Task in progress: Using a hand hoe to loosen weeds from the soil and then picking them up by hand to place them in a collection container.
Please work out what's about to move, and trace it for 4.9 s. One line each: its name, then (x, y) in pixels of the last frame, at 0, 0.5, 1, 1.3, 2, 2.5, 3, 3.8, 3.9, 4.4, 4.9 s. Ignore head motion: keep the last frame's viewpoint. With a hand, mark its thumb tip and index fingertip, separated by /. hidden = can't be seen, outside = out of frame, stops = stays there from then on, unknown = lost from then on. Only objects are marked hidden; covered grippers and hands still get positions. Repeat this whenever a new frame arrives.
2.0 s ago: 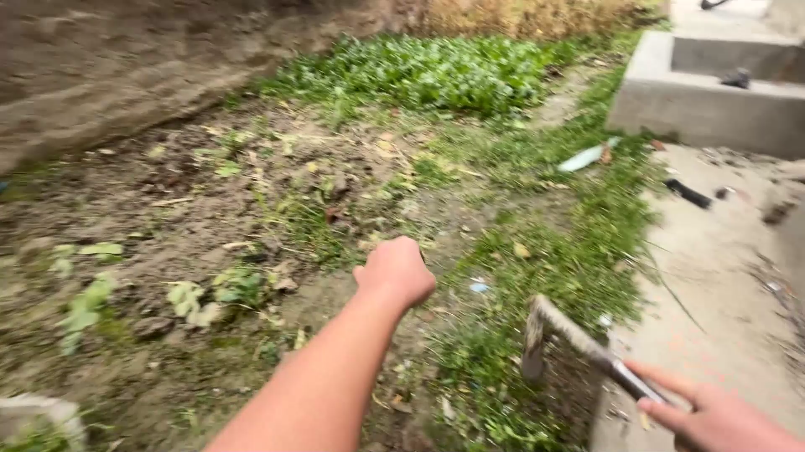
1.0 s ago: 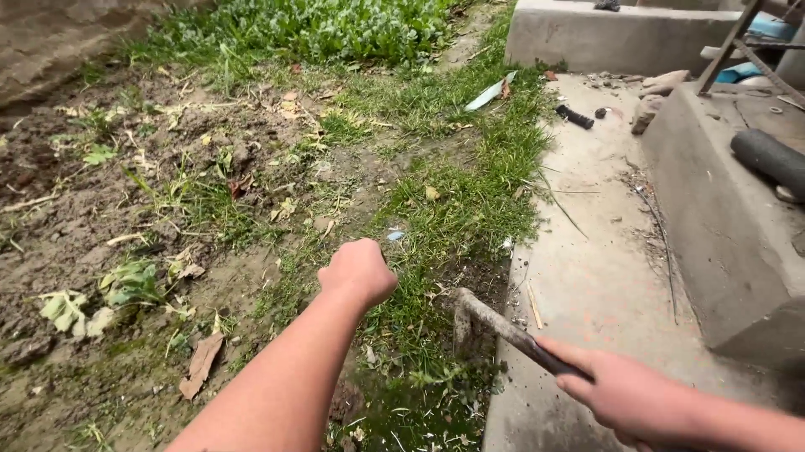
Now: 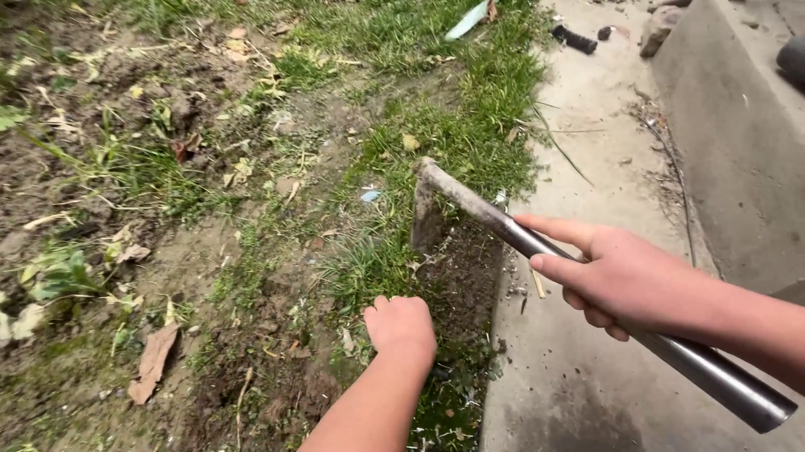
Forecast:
metal-handled hand hoe: (553, 256) (577, 262) (601, 271) (589, 317) (626, 380) (597, 310) (598, 291) (499, 269) (494, 226) (532, 256) (532, 255)
clump of green weeds with soil: hidden hidden hidden hidden hidden hidden hidden (297, 266) (311, 271) (380, 288) (376, 295)
left hand: (415, 341)/(417, 328) (466, 367)/(466, 352) (394, 282)/(389, 281) (353, 295)/(372, 306) (364, 288)/(381, 299) (408, 328)/(421, 330) (439, 335)/(449, 337) (289, 276)/(294, 254) (299, 280)/(315, 269) (371, 290)/(382, 309) (422, 339)/(427, 326)
right hand: (538, 261)/(511, 214) (559, 270)/(534, 217) (587, 282)/(560, 230) (589, 336)/(557, 272) (606, 390)/(562, 327) (582, 316)/(548, 256) (582, 298)/(558, 239) (498, 288)/(478, 230) (492, 251)/(473, 188) (525, 275)/(501, 220) (522, 263)/(500, 223)

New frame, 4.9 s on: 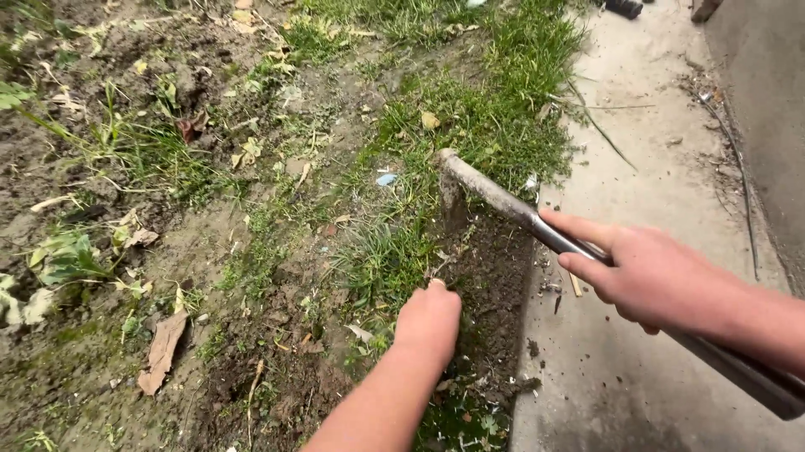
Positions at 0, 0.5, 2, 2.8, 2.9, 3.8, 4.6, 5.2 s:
metal-handled hand hoe: (574, 250) (566, 245) (549, 250) (544, 228) (533, 183) (472, 250) (504, 268) (547, 201)
clump of green weeds with soil: (393, 287) (388, 293) hidden (337, 256) (332, 253) (293, 236) (296, 231) (350, 236)
left hand: (441, 333)/(446, 319) (377, 304)/(390, 302) (383, 335)/(395, 331) (338, 260)/(350, 265) (333, 253)/(327, 248) (298, 248)/(314, 246) (295, 244)/(312, 245) (338, 259)/(349, 228)
right hand: (562, 260)/(535, 212) (564, 257)/(535, 210) (557, 271)/(530, 217) (547, 249)/(524, 193) (536, 214)/(515, 141) (494, 286)/(463, 234) (507, 286)/(483, 234) (539, 226)/(526, 165)

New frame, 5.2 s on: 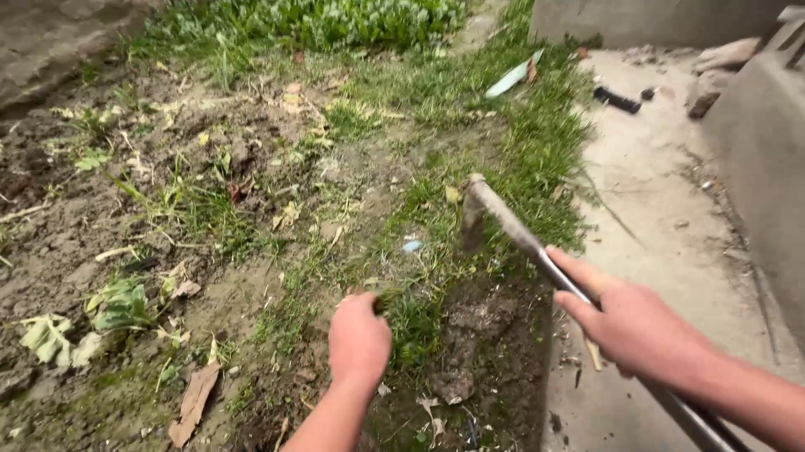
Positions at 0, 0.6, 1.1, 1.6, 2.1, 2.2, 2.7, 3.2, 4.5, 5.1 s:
metal-handled hand hoe: (566, 284) (562, 296) (549, 282) (461, 277) (455, 264) (458, 318) (500, 285) (472, 340) (533, 293) (500, 326)
clump of green weeds with soil: (384, 303) (380, 325) (378, 341) (312, 331) (302, 320) (303, 317) (297, 306) (300, 279) (351, 307) (315, 280)
left hand: (372, 324)/(383, 295) (409, 353)/(423, 352) (338, 357)/(353, 355) (284, 340)/(304, 350) (280, 338)/(288, 315) (270, 339)/(293, 332) (274, 320)/(296, 330) (269, 301)/(298, 294) (330, 327)/(339, 329) (307, 289)/(311, 302)
right hand: (560, 306)/(546, 250) (558, 309)/(540, 260) (547, 295)/(528, 251) (455, 287)/(454, 228) (452, 286)/(449, 217) (472, 345)/(446, 298) (492, 308)/(460, 253) (488, 361)/(449, 307) (526, 307)/(500, 255) (503, 347)/(475, 299)

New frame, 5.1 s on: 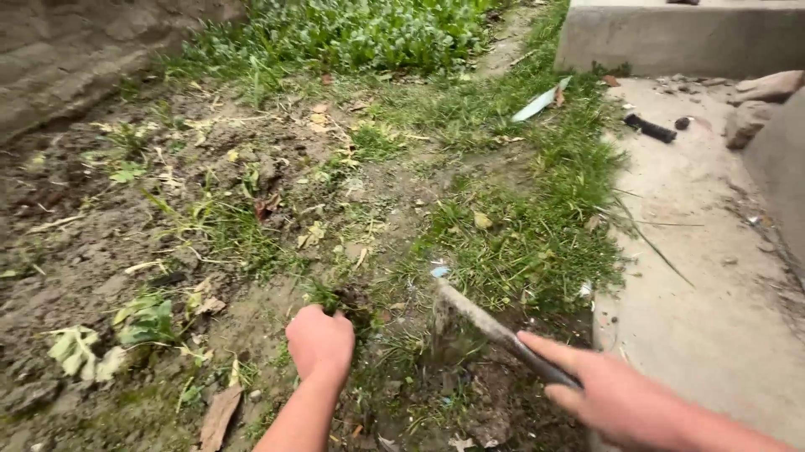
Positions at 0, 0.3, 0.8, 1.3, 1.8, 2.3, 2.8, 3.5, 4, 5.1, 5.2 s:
metal-handled hand hoe: (543, 367) (545, 296) (585, 298) (576, 356) (540, 383) (586, 309) (570, 314) (534, 297) (392, 253) (421, 243) (443, 261)
clump of green weeds with soil: (345, 306) (353, 306) (363, 306) (357, 308) (350, 308) (406, 316) (432, 318) (274, 318) outside hidden hidden
left hand: (337, 315)/(340, 330) (348, 314)/(348, 326) (359, 323)/(360, 328) (350, 322)/(353, 335) (346, 324)/(344, 326) (385, 335)/(395, 340) (417, 352)/(424, 345) (281, 317)/(242, 327) outside outside outside
right hand: (548, 390)/(514, 335) (533, 314)/(519, 249) (578, 315)/(545, 252) (577, 385)/(541, 312) (553, 411)/(512, 350) (590, 329)/(566, 276) (587, 335)/(546, 281) (558, 325)/(520, 274) (413, 277)/(378, 232) (450, 258)/(410, 227) (470, 279)/(428, 244)

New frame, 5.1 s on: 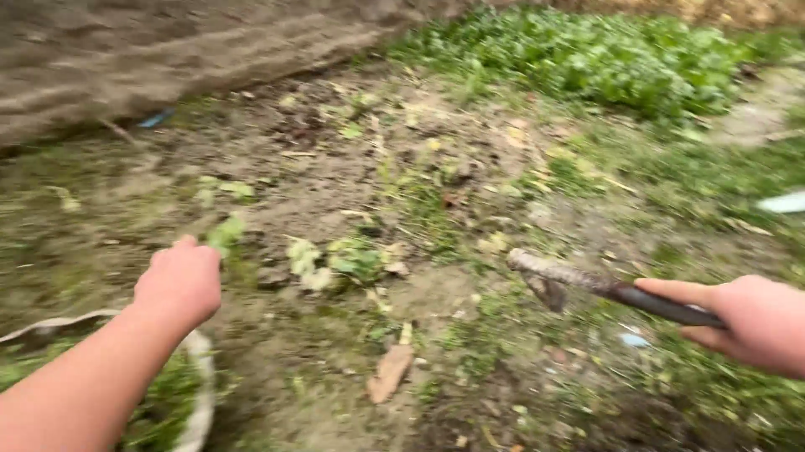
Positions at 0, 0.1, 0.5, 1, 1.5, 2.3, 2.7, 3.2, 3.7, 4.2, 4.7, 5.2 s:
metal-handled hand hoe: (652, 303) (672, 330) (673, 372) (700, 404) (733, 408) (739, 425) outside (779, 409) (804, 423) (765, 396) (578, 337) (542, 348)
small pinch of weed sprigs: hidden hidden hidden hidden hidden hidden hidden hidden hidden (481, 333) (202, 311) hidden
left hand: (191, 286)/(205, 285) (275, 280)/(283, 274) (504, 306)/(501, 304) (516, 318)/(520, 321) (521, 314)/(522, 313) (518, 315)/(523, 313) (498, 301)/(502, 297) (553, 396)/(568, 392) (550, 394)/(564, 407) (484, 329)/(476, 326) (193, 324)/(205, 320) outside
right hand: (684, 331)/(644, 282) (703, 363)/(658, 306) (708, 429)/(666, 355) (718, 445)/(677, 373) (747, 441)/(699, 367) outside/(701, 387) outside/(701, 416) (782, 436)/(743, 369) (792, 433)/(754, 371) (766, 419)/(731, 360) (591, 365)/(566, 306) unknown

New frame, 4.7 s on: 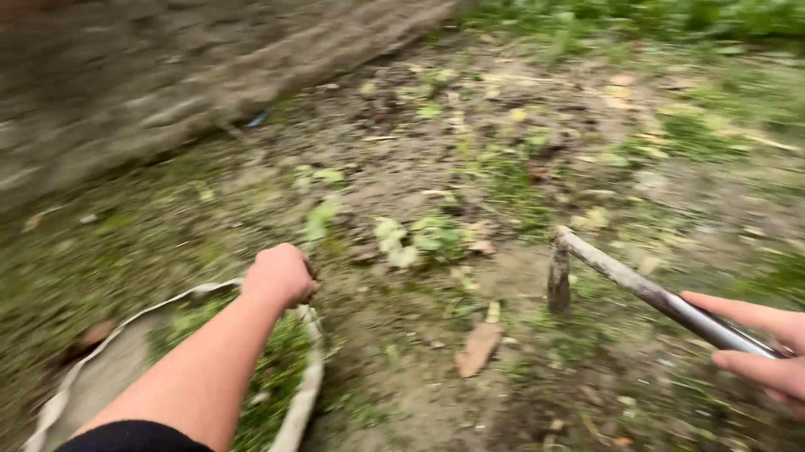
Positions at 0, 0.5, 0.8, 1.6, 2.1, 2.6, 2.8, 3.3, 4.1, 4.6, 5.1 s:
metal-handled hand hoe: (704, 324) (654, 334) (625, 339) (395, 363) (423, 411) (443, 393) (436, 371) (429, 412) (470, 385) (466, 374) (474, 373)
left hand: (304, 291)/(313, 288) (162, 361)/(178, 359) (203, 361)/(198, 367) (266, 372)/(265, 349) (284, 365)/(270, 335) (302, 355)/(286, 346) (292, 369)/(289, 342) (307, 357)/(287, 333) (355, 446)/(360, 425) (382, 429)/(383, 413) (387, 420)/(393, 420)

